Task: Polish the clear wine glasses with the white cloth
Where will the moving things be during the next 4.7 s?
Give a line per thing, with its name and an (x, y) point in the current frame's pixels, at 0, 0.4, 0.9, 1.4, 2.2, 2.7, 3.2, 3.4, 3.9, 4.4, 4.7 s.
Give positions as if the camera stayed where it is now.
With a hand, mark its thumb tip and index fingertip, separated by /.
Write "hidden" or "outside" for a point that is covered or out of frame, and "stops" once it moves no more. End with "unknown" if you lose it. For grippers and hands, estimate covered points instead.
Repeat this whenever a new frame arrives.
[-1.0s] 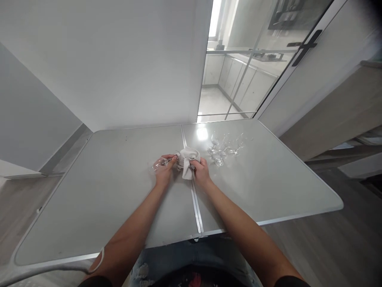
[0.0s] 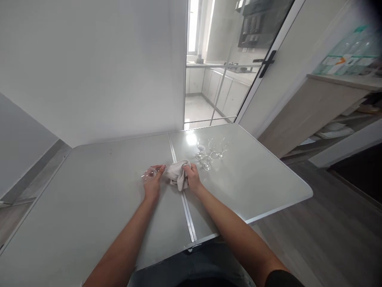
white cloth: (178, 174) (175, 174) (180, 170) (227, 178) (220, 202) (164, 185) stops
clear wine glass: (152, 173) (161, 166) (172, 163) (222, 161) hidden hidden hidden hidden hidden hidden hidden
left hand: (164, 167)/(162, 167) (169, 168)/(172, 172) (171, 170)/(171, 163) (173, 169)/(176, 172) (173, 169)/(177, 174) (159, 166)/(166, 169) (163, 167)/(166, 171) stops
right hand: (182, 167)/(185, 174) (171, 174)/(171, 170) (177, 171)/(178, 169) (228, 164)/(228, 170) (207, 183)/(213, 188) (161, 184)/(158, 179) stops

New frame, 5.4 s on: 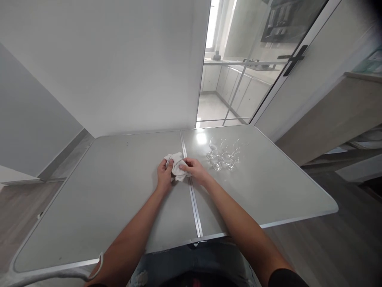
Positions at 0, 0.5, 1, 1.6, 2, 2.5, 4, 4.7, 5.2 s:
white cloth: (177, 166) (175, 166) (177, 166) (181, 165) (180, 171) (206, 182) (159, 184) (184, 196) (235, 173)
left hand: (173, 160)/(174, 159) (164, 158)/(164, 161) (157, 158)/(159, 156) (165, 160)/(163, 166) (177, 164)/(176, 163) (173, 163)/(176, 163) (133, 170)/(133, 168) (130, 174)/(121, 172) (217, 158)/(210, 150)
right hand: (181, 165)/(182, 163) (181, 169)/(180, 160) (197, 153)/(195, 148) (198, 153)/(200, 157) (183, 160)/(181, 158) (207, 163)/(204, 174) (149, 166)/(151, 170) (178, 171)/(177, 170) (231, 155)/(235, 151)

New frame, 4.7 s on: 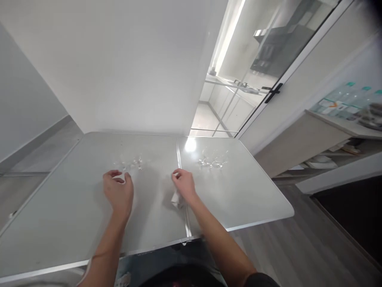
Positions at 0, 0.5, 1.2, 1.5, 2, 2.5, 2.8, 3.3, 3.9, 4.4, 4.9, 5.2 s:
white cloth: (177, 199) (223, 180) (188, 205) (155, 205) (157, 205) (209, 180) (189, 183) (164, 193) (198, 174) (204, 152) (201, 153) (194, 160)
clear wine glass: hidden (208, 155) (146, 177) (117, 176) stops
clear wine glass: hidden (223, 160) (190, 179) (149, 171) (139, 176) stops
clear wine glass: hidden hidden (211, 164) (211, 164) (211, 164) (214, 162) (188, 163) (158, 168) (156, 170) (155, 165) (177, 162) (184, 162)
left hand: (127, 174)/(118, 171) (209, 166)/(203, 157) (150, 178)/(151, 175) (125, 182)/(126, 181) (125, 184)/(120, 182) (148, 197)/(145, 206) (147, 198)/(145, 206) (148, 198)/(147, 205) (164, 183)/(154, 175) (163, 168)/(151, 162) (173, 166)/(169, 158) (177, 168)/(173, 155)
right hand: (174, 174)/(173, 174) (221, 164)/(224, 161) (188, 181)/(187, 182) (146, 181)/(147, 186) (153, 180)/(155, 180) (209, 163)/(211, 163) (186, 163)/(186, 170) (152, 174)/(156, 176) (204, 165)/(204, 166) (210, 154)/(210, 155) (208, 154)/(205, 154) (194, 163)/(192, 163)

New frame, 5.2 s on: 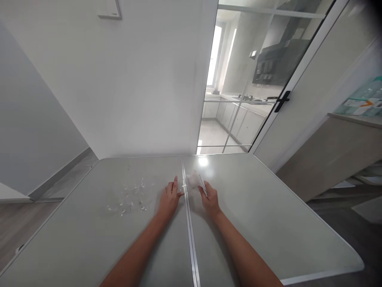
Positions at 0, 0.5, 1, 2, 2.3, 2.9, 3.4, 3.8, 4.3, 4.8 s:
white cloth: (199, 183) (194, 191) (190, 191) (192, 196) (191, 196) (190, 192) (193, 192) (194, 194) stops
clear wine glass: (189, 185) (190, 193) (189, 192) (190, 197) (189, 197) (188, 193) (190, 193) (191, 196) stops
left hand: (183, 192)/(177, 178) (186, 201)/(185, 190) (185, 201)/(183, 188) (186, 205)/(185, 191) (186, 203)/(185, 190) (186, 202)/(185, 189) (187, 203)/(186, 189) (187, 204)/(186, 190) stops
right hand: (200, 187)/(198, 186) (195, 192)/(193, 179) (196, 190)/(192, 177) (197, 189)/(190, 185) (195, 190)/(190, 181) (196, 187)/(191, 179) (198, 187)/(192, 180) (198, 191)/(191, 185) (197, 191)/(190, 184) (196, 192)/(189, 188)

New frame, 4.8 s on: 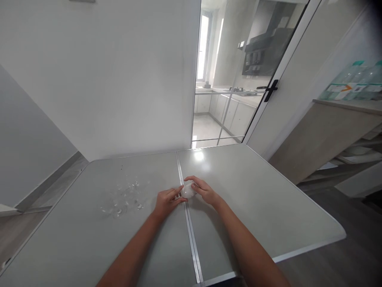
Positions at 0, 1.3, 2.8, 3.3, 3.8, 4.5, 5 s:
white cloth: (189, 190) (192, 189) (193, 188) (187, 177) (184, 190) (186, 179) (185, 180)
clear wine glass: (187, 191) (189, 190) (188, 190) (184, 184) (183, 192) (181, 186) (181, 184)
left hand: (186, 200)/(183, 186) (185, 200)/(183, 186) (184, 199)/(182, 185) (182, 194)/(178, 188) (185, 199)/(177, 200) (183, 195)/(177, 199) (177, 187)/(172, 195)
right hand: (192, 185)/(185, 182) (194, 181)/(189, 181) (197, 179)/(192, 173) (195, 177)/(189, 174) (191, 186)/(184, 186) (186, 191)/(178, 188) (191, 182)/(187, 174)

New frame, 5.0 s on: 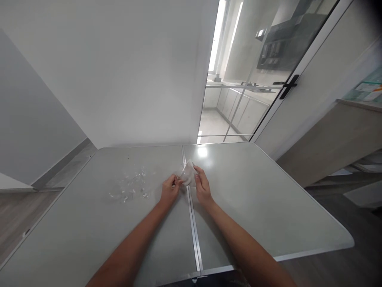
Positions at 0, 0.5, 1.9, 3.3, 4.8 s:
white cloth: (190, 174) (192, 182) (187, 178) (185, 186) (184, 191)
clear wine glass: (186, 177) (193, 186) (185, 172) (186, 173) (176, 176)
left hand: (182, 180)/(176, 187) (188, 191)/(188, 195) (182, 181)/(176, 189) (183, 187)/(178, 189) (174, 176)/(175, 169)
right hand: (196, 176)/(192, 168) (196, 177)/(191, 178) (191, 179)/(192, 164) (188, 177)/(187, 167) (184, 181)/(181, 188)

